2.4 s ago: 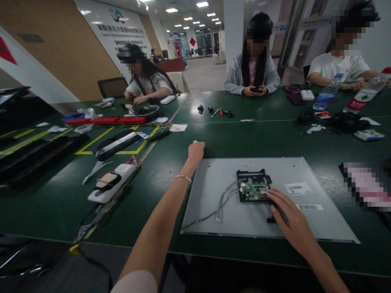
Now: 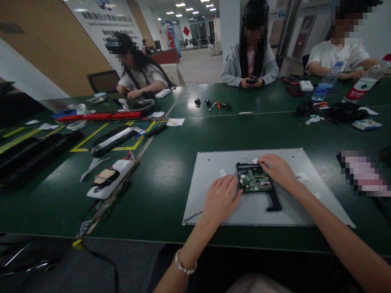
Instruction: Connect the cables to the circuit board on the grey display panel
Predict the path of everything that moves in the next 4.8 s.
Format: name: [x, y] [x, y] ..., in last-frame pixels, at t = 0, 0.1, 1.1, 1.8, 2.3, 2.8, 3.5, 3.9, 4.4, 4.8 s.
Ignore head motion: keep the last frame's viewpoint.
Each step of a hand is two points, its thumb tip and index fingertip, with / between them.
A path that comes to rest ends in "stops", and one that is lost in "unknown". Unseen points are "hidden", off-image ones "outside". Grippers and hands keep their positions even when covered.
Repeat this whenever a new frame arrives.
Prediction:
white tape strip: [223, 173] [223, 173] [223, 173] [223, 173] [228, 181] [230, 186] [229, 182] [233, 191] [235, 193] [236, 195]
grey cable bundle: [194, 216] [194, 216] hidden hidden [233, 183] [231, 185] [206, 209] [203, 212] stops
left hand: [240, 190]/[238, 180] [244, 193]/[243, 178] [241, 192]/[247, 177] [240, 192]/[244, 173] [228, 185]/[232, 185] [225, 176]/[226, 172] [234, 186]/[231, 183] [231, 190]/[232, 183] [235, 185]/[230, 186] [233, 189]/[229, 180]
right hand: [262, 164]/[257, 163] [261, 164]/[256, 163] [260, 164]/[254, 164] [260, 165]/[255, 163] [273, 166]/[265, 163] [276, 173]/[268, 170] [278, 176]/[270, 173] [281, 175]/[273, 172] stops

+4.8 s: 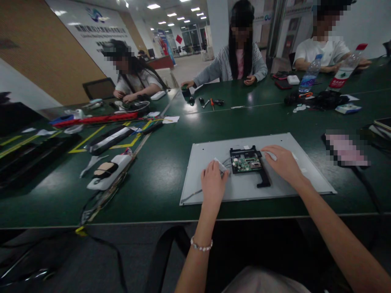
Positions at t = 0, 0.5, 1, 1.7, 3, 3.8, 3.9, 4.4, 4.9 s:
grey display panel: [250, 166] [250, 166] [234, 165] [199, 159] [192, 154] stops
green circuit board in black bracket: [246, 162] [246, 162] [246, 162] [246, 162] [185, 143] [183, 141] stops
white tape strip: [221, 164] [159, 152] [159, 152] [159, 152] [159, 152] [160, 140] [164, 136] [179, 124] [181, 129]
left hand: [225, 172]/[221, 164] [221, 171]/[223, 162] [224, 175]/[232, 172] [226, 176]/[234, 173] [197, 149]/[188, 140] [161, 148]/[163, 148] [160, 143]/[162, 144] [180, 130]/[183, 128] [183, 133]/[187, 128]
right hand: [267, 154]/[260, 152] [307, 185]/[298, 166] [282, 194]/[273, 172] [230, 182]/[226, 168] [220, 174]/[219, 160] [219, 175]/[218, 161] stops

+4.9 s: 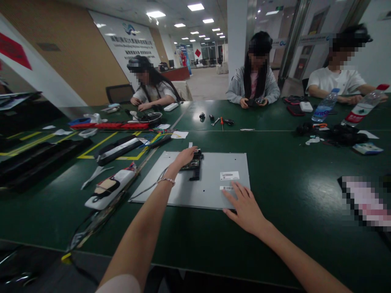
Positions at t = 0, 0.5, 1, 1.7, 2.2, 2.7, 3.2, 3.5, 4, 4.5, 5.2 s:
grey display panel: [199, 178] [199, 178] [205, 184] [225, 197] [243, 211] [251, 214] [248, 213] [248, 213] [253, 218] stops
green circuit board in black bracket: [192, 162] [192, 162] [192, 162] [192, 162] [192, 162] [192, 162] [192, 162] [192, 162] [234, 185] [247, 196] [253, 205]
left hand: [193, 153]/[197, 147] [179, 157]/[181, 148] [161, 168]/[160, 163] [170, 176]/[164, 169] [183, 190]/[178, 179] [190, 201]/[191, 187] [188, 200]/[188, 188] [186, 201]/[185, 187] [234, 205]/[234, 184] [238, 215]/[240, 196] [242, 227]/[245, 206]
right hand: [224, 210]/[223, 191] [228, 214]/[226, 194] [242, 208]/[239, 191] [278, 199]/[274, 186] [307, 219]/[306, 201] [324, 239]/[322, 220] [321, 243]/[319, 226] stops

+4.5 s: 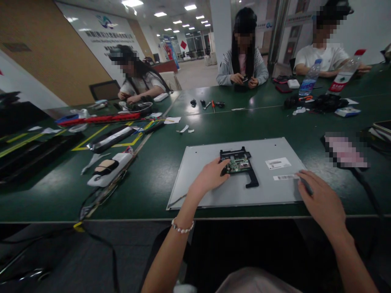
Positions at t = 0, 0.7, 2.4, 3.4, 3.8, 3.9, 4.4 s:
white tape strip: [184, 129] [184, 129] [191, 128] [199, 139] [201, 153] [200, 155] [197, 163]
grey cable bundle: [179, 199] [179, 199] [179, 199] [179, 199] [179, 199] [179, 199] [214, 174]
left hand: [228, 175]/[230, 160] [232, 183]/[234, 166] [189, 130]/[188, 131] [193, 143]/[196, 146] [200, 165]/[202, 168] [203, 167]/[206, 169] [209, 174]/[213, 172]

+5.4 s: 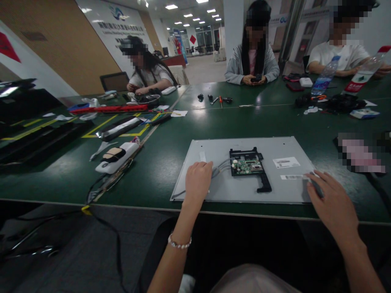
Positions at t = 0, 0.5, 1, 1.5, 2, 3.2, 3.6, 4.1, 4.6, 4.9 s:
white tape strip: [203, 157] [203, 159] [206, 162] [206, 162] [206, 162] [206, 162] [206, 160] [214, 168] [212, 166] [214, 169]
short white tape strip: hidden hidden hidden hidden [258, 147] [251, 148] stops
grey cable bundle: [215, 172] [208, 179] [208, 179] [208, 179] [208, 179] [208, 179] [216, 172] [225, 170] [224, 170] [145, 150]
left hand: [210, 168]/[212, 167] [221, 168]/[225, 168] [246, 181]/[252, 175] [245, 182]/[252, 171] [246, 180]/[246, 168] [233, 175]/[236, 162] [207, 171]/[212, 169] [213, 183]/[220, 175] [218, 173]/[220, 173] [219, 175]/[218, 171]
right hand: [310, 187]/[307, 176] [313, 186]/[307, 174] [261, 189]/[253, 179] [256, 182]/[248, 182] [255, 147]/[251, 147] [256, 150]/[251, 147] [259, 149]/[253, 146] [260, 149]/[253, 147] [260, 148]/[254, 146] [271, 153]/[264, 142]

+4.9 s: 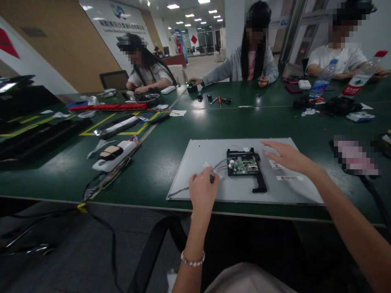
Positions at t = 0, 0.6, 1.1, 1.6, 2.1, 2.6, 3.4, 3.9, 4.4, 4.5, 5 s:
grey display panel: [244, 168] [241, 169] [216, 161] [201, 154] [196, 152] stops
green circuit board in black bracket: [243, 164] [243, 164] [243, 164] [243, 164] [192, 146] [190, 141] [187, 136] stops
white tape strip: [211, 169] [164, 154] [164, 154] [164, 154] [164, 154] [164, 154] [168, 141] [179, 116] [184, 120] stops
short white tape strip: [246, 149] [246, 149] [246, 149] [246, 149] [246, 149] hidden hidden hidden [193, 125] stops
left hand: [215, 175]/[215, 170] [211, 174]/[212, 164] [212, 178]/[213, 167] [210, 177]/[213, 168] [206, 170]/[204, 155] [200, 155]/[197, 140] [164, 143]/[166, 143] [179, 121]/[180, 121] [189, 124]/[193, 119] [191, 127]/[194, 122] [191, 126]/[193, 119]
right hand: [268, 154]/[261, 143] [283, 188]/[273, 169] [252, 176]/[245, 162] [229, 168]/[227, 156] [220, 165]/[220, 154] stops

